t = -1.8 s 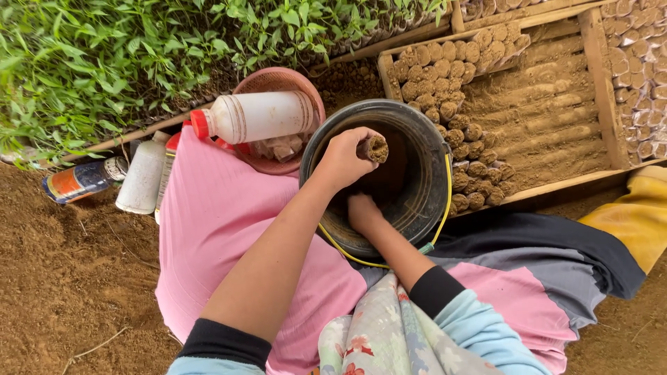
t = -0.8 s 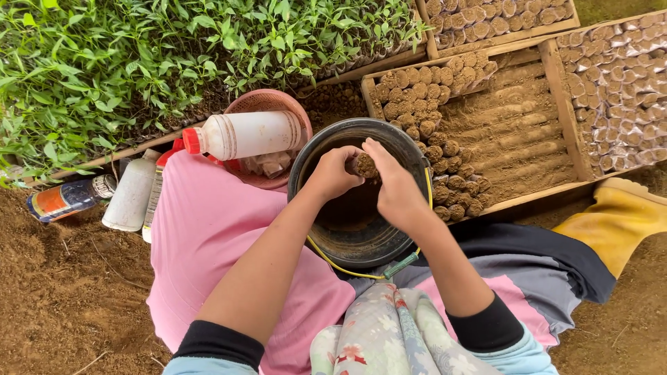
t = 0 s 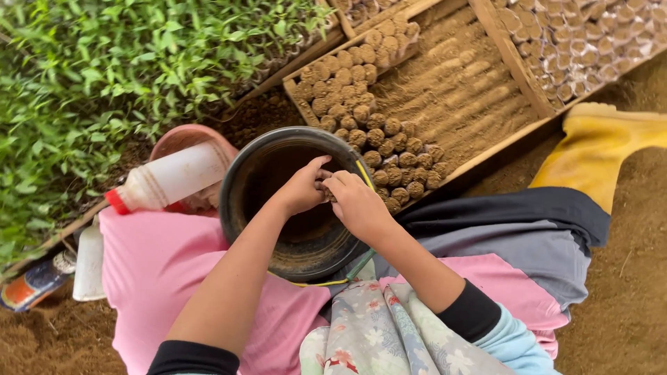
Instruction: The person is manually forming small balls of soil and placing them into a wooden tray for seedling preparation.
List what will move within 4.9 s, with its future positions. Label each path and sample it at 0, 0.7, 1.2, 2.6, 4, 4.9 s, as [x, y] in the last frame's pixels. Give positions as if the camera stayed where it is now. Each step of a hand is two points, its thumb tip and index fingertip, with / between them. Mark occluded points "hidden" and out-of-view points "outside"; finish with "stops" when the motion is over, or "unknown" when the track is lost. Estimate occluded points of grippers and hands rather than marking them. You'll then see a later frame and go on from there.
soil-filled plastic seedling tube: [328, 189] [420, 139] stops
soil-filled plastic seedling tube: hidden hidden hidden [315, 181] [314, 181] [319, 167]
left hand: [326, 198]/[331, 158] [309, 201]/[310, 188] [306, 208]/[305, 193] [290, 182]/[294, 178] [301, 178]/[302, 187] [311, 184]/[303, 154]
right hand: [335, 205]/[324, 186] [416, 150]/[415, 135] [431, 154]/[418, 135] [335, 186]/[331, 173] [319, 198]/[323, 170] [329, 169]/[324, 175]

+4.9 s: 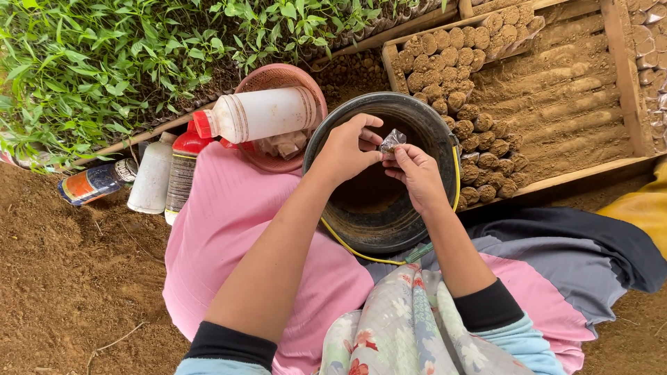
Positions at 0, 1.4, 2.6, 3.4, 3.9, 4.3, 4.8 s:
soil-filled plastic seedling tube: [392, 142] [386, 138] [379, 145] [376, 152] [375, 147] stops
left hand: [381, 157]/[380, 124] [369, 141]/[372, 141] [363, 142]/[372, 138] [366, 147]/[381, 144] [372, 148]/[387, 137] [368, 150]/[376, 148] [366, 149]/[379, 140]
right hand: [400, 147]/[391, 152] [386, 157]/[390, 156] [393, 179]/[391, 170] [386, 152]/[377, 140] [384, 141]/[382, 146] [386, 146]/[388, 140] [393, 140]/[394, 135]

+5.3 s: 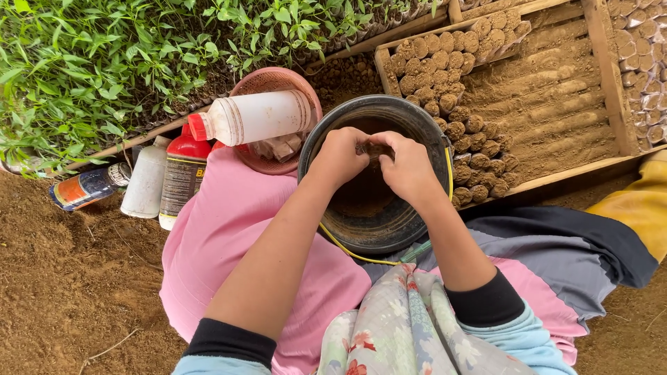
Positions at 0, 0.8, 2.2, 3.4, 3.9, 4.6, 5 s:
soil-filled plastic seedling tube: [370, 150] [371, 145] [371, 147] [384, 152] [380, 147] [379, 136] [375, 136]
left hand: [358, 155]/[373, 145] [362, 151]/[373, 135] [364, 153]/[374, 137] [371, 155]/[384, 138] [379, 166]/[390, 133] [387, 153]/[385, 110] [386, 157]/[381, 109]
right hand: [383, 155]/[369, 137] [384, 190]/[382, 189] [393, 159]/[390, 149] [383, 163]/[384, 153] [390, 157]/[380, 153] [365, 178]/[365, 170] [352, 212]/[348, 206]

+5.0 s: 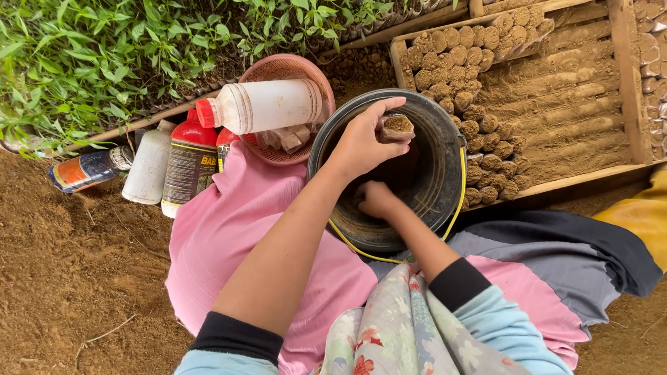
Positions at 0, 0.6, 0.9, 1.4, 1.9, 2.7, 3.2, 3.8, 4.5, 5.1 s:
soil-filled plastic seedling tube: [396, 128] [390, 134] [389, 136] [389, 136] [386, 139] [388, 136] [383, 134] [386, 137] stops
left hand: [407, 150]/[405, 100] [394, 151]/[400, 105] [392, 152]/[400, 105] [388, 153]/[397, 104] [386, 153]/[401, 107] [384, 154]/[400, 107] [388, 151]/[395, 104] [394, 156]/[395, 109] [386, 152]/[396, 106] [388, 156]/[404, 107]
right hand: [361, 205]/[357, 198] [417, 143]/[411, 127] [405, 141]/[392, 124] [411, 140]/[396, 120] [414, 158]/[393, 148] [437, 145]/[416, 135] [375, 198]/[369, 203] [414, 153]/[410, 133] [407, 142]/[392, 116] [418, 163]/[391, 144]

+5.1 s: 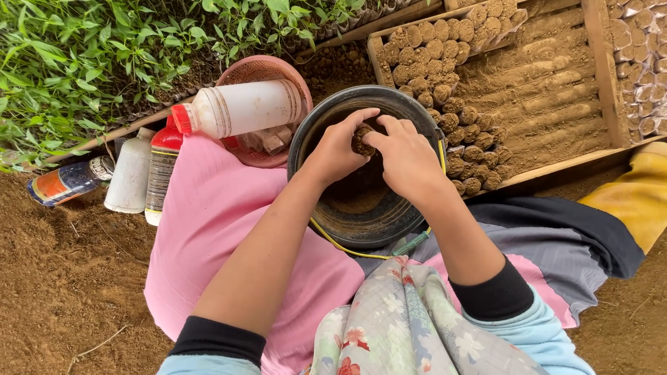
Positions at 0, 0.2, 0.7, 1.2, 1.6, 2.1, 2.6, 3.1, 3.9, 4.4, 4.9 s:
left hand: [365, 156]/[377, 106] [369, 156]/[377, 105] [369, 154]/[380, 103] [370, 158]/[381, 103] [376, 165]/[384, 118] [378, 167]/[386, 124] [378, 169]/[383, 120] [377, 172]/[382, 126] [371, 169]/[379, 117] [366, 166]/[376, 118] [366, 163]/[378, 118]
right hand: [395, 160]/[368, 143] [398, 159]/[368, 142] [399, 149]/[369, 142] [394, 146]/[378, 140] [381, 142]/[380, 144] [388, 146]/[391, 149] [387, 147]/[388, 150] [387, 155]/[391, 155] [389, 157]/[380, 151] [396, 152]/[367, 150] [405, 154]/[368, 153]

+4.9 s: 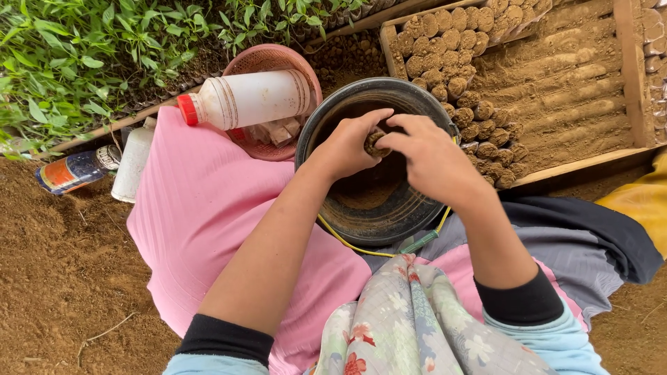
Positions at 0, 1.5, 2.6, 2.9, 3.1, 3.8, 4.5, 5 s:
soil-filled plastic seedling tube: [376, 143] [374, 130] [379, 126] [376, 129] [374, 126] [374, 130] [365, 137] [381, 159]
left hand: [377, 157]/[391, 110] [378, 148]/[384, 96] [377, 145]/[391, 102] [375, 147]/[390, 105] [376, 145]/[386, 115] [374, 145]/[387, 122] [368, 156]/[376, 107] [377, 173]/[388, 126]
right hand: [419, 149]/[380, 147] [381, 153]/[369, 116] [306, 298]/[295, 281] [402, 169]/[397, 155] [365, 187]/[362, 178] [407, 149]/[394, 146] [388, 176]/[369, 131] [385, 177]/[384, 147]

